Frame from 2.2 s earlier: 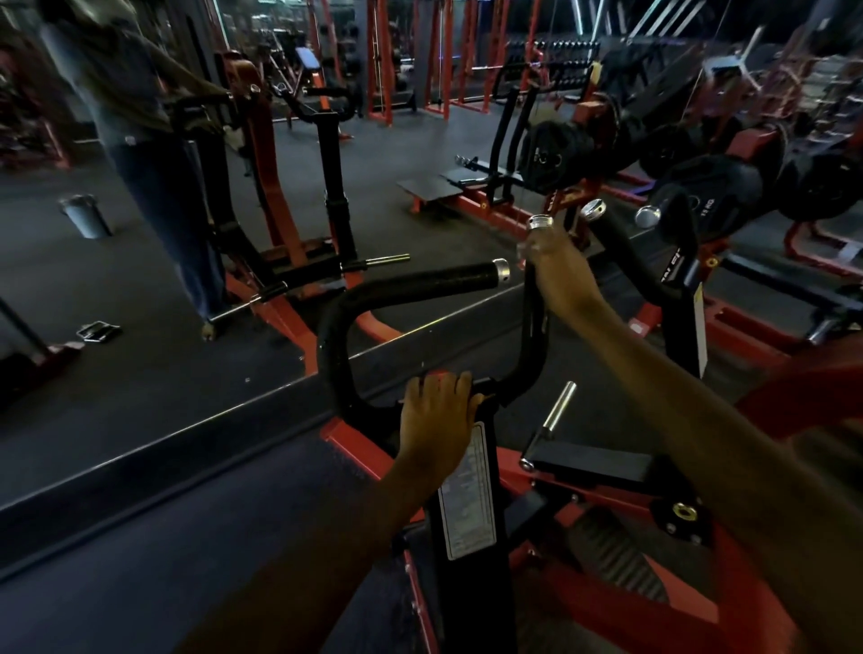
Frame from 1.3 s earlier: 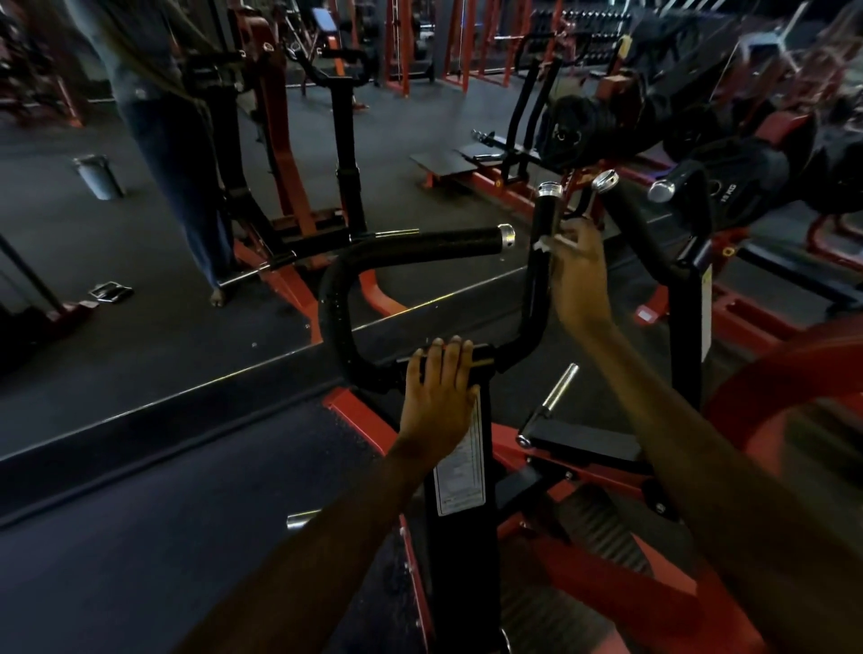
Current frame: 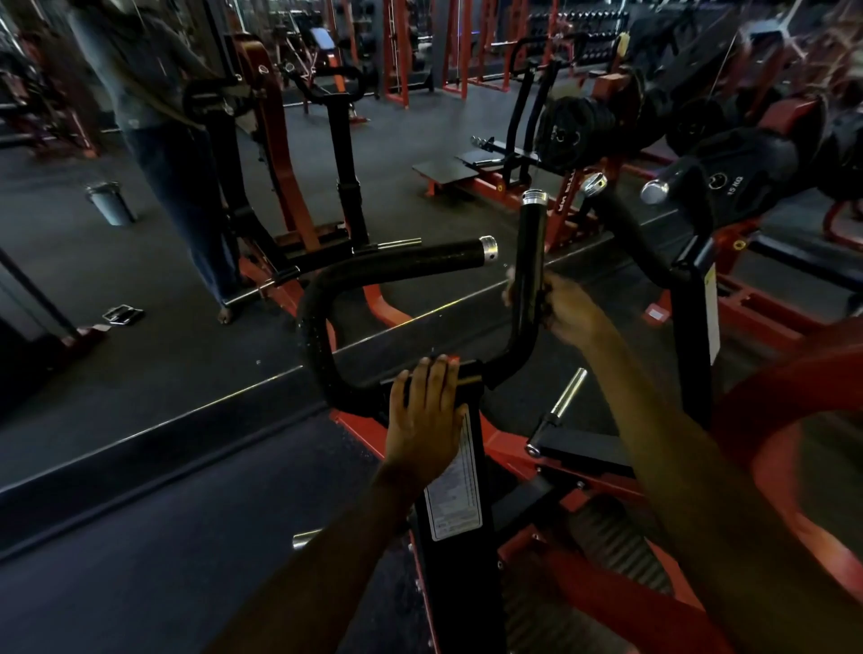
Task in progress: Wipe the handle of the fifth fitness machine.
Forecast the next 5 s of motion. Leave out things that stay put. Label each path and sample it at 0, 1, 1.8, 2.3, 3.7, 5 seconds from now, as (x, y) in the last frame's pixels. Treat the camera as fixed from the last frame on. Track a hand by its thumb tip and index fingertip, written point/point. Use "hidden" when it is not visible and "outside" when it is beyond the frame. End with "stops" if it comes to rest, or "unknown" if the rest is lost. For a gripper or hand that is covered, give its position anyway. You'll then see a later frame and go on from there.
small white wipe: (511, 275) (520, 224) (518, 286) (516, 327) (486, 371) (486, 355)
right hand: (526, 279)/(506, 281) (542, 238)/(525, 215) (526, 328)/(533, 307) (500, 373)/(516, 332) (492, 405)/(488, 364) (535, 348)/(504, 345)

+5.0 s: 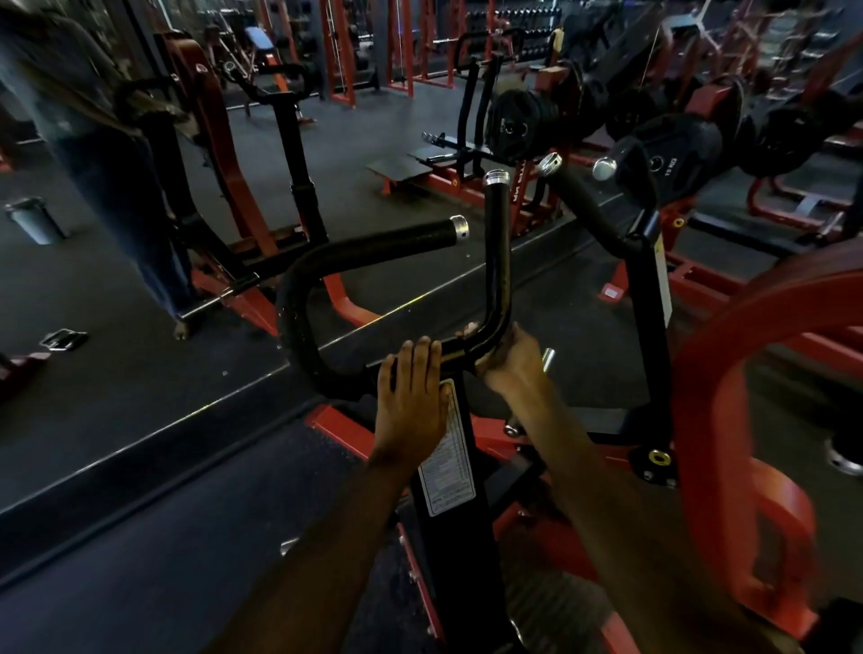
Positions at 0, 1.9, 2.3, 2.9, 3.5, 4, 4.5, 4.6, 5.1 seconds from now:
small white wipe: (465, 332) (495, 257) (484, 282) (500, 263) (518, 255) (498, 361) (480, 336) (496, 303) (468, 334)
right hand: (510, 321)/(482, 320) (504, 268)/(495, 266) (497, 292)/(489, 294) (511, 262)/(495, 267) (507, 263)/(498, 252) (494, 363)/(489, 361) (482, 347)/(473, 330) (495, 313)/(491, 297) (462, 347)/(458, 340)

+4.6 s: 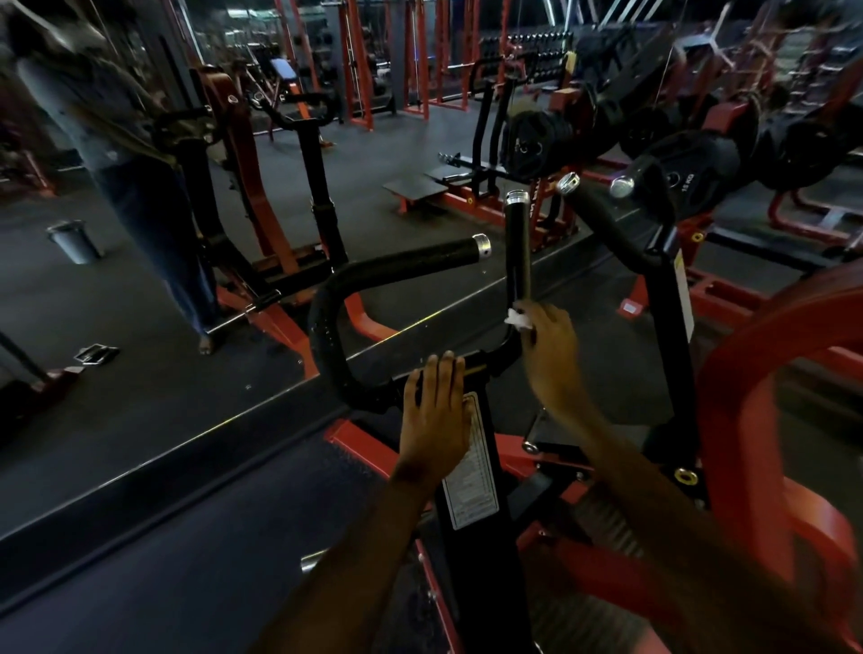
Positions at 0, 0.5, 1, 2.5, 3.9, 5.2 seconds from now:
small white wipe: (518, 318) (490, 348) (508, 335) (411, 249) (459, 240) (337, 264)
left hand: (466, 400)/(446, 356) (466, 400)/(448, 359) (444, 388)/(427, 346) (348, 329)/(314, 286) stops
right hand: (517, 328)/(513, 312) (484, 360)/(481, 354) (511, 338)/(502, 339) (423, 245)/(413, 247) (457, 248)/(457, 241) (328, 293)/(325, 281)

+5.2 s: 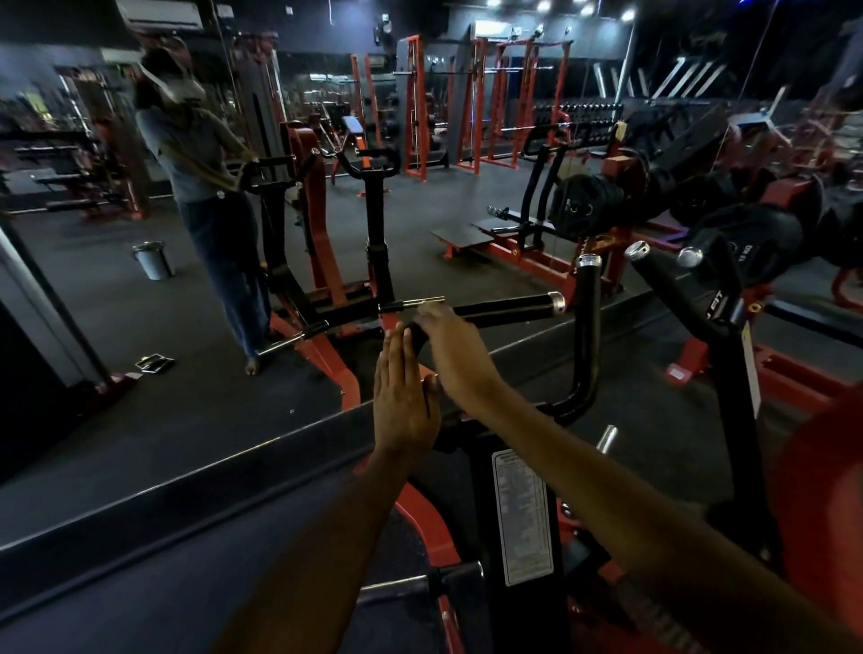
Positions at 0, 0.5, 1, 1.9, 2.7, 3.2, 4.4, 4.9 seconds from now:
small white wipe: (427, 309) (436, 325) (469, 316) (523, 300) (330, 455) (316, 394) (434, 256) (413, 305)
left hand: (428, 370)/(402, 329) (429, 371)/(403, 329) (429, 372)/(403, 330) (427, 372)/(405, 330) (263, 451)/(268, 424) (271, 398)/(281, 384) (462, 287)/(494, 289) unknown
right hand: (417, 335)/(413, 323) (432, 340)/(422, 331) (514, 289)/(526, 287) (530, 329)/(522, 304) (339, 460)/(336, 448) (317, 394)/(315, 396) (424, 262)/(439, 253) unknown

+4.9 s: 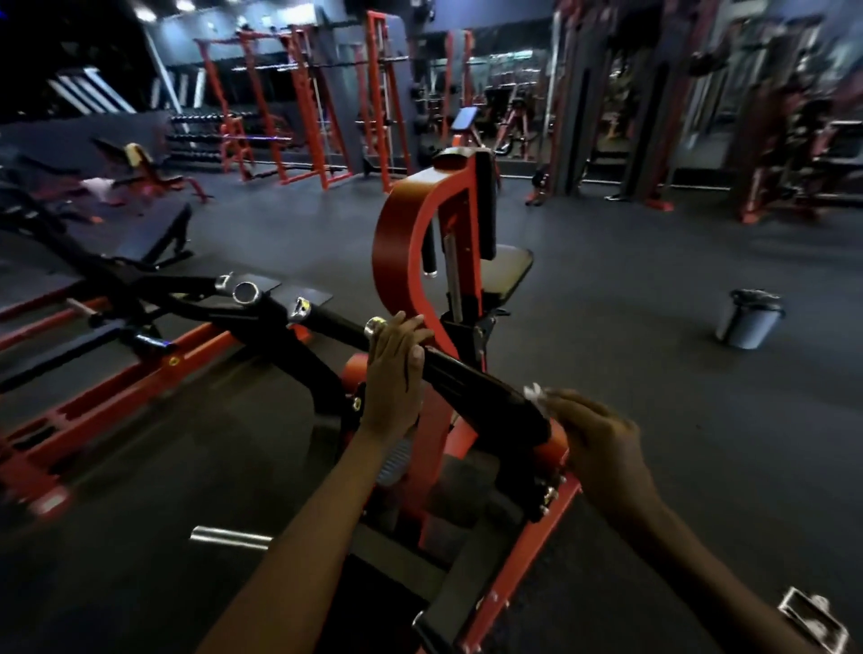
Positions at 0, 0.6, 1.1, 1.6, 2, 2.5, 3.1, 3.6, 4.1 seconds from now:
small white wipe: (488, 388) (542, 427) (520, 403) (518, 430) (516, 447) (491, 412) (496, 444) (504, 403) (562, 407)

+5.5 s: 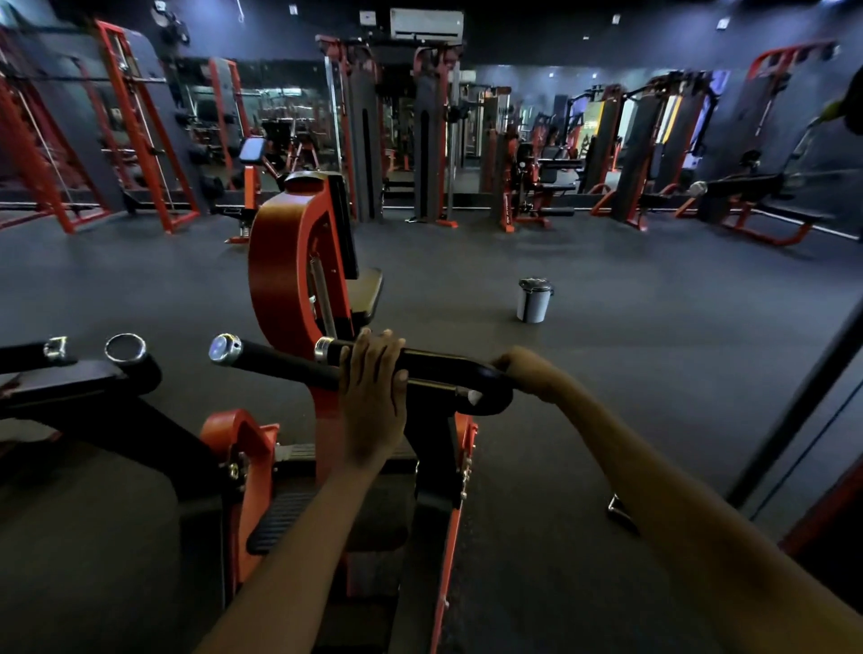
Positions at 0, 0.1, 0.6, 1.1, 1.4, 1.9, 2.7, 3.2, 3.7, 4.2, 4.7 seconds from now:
small white wipe: hidden hidden (516, 408) (505, 407) (512, 343) (517, 382) (468, 439) (458, 397) (497, 358) (498, 362) (508, 368)
right hand: (491, 375)/(491, 389) (518, 369)/(499, 367) (519, 421)/(522, 400) (490, 406)/(490, 391) (517, 358)/(529, 330) (518, 407)/(530, 379) (477, 431)/(468, 433) (463, 407)/(459, 402) (512, 368)/(500, 353) (515, 379)/(495, 364) (517, 378)/(513, 379)

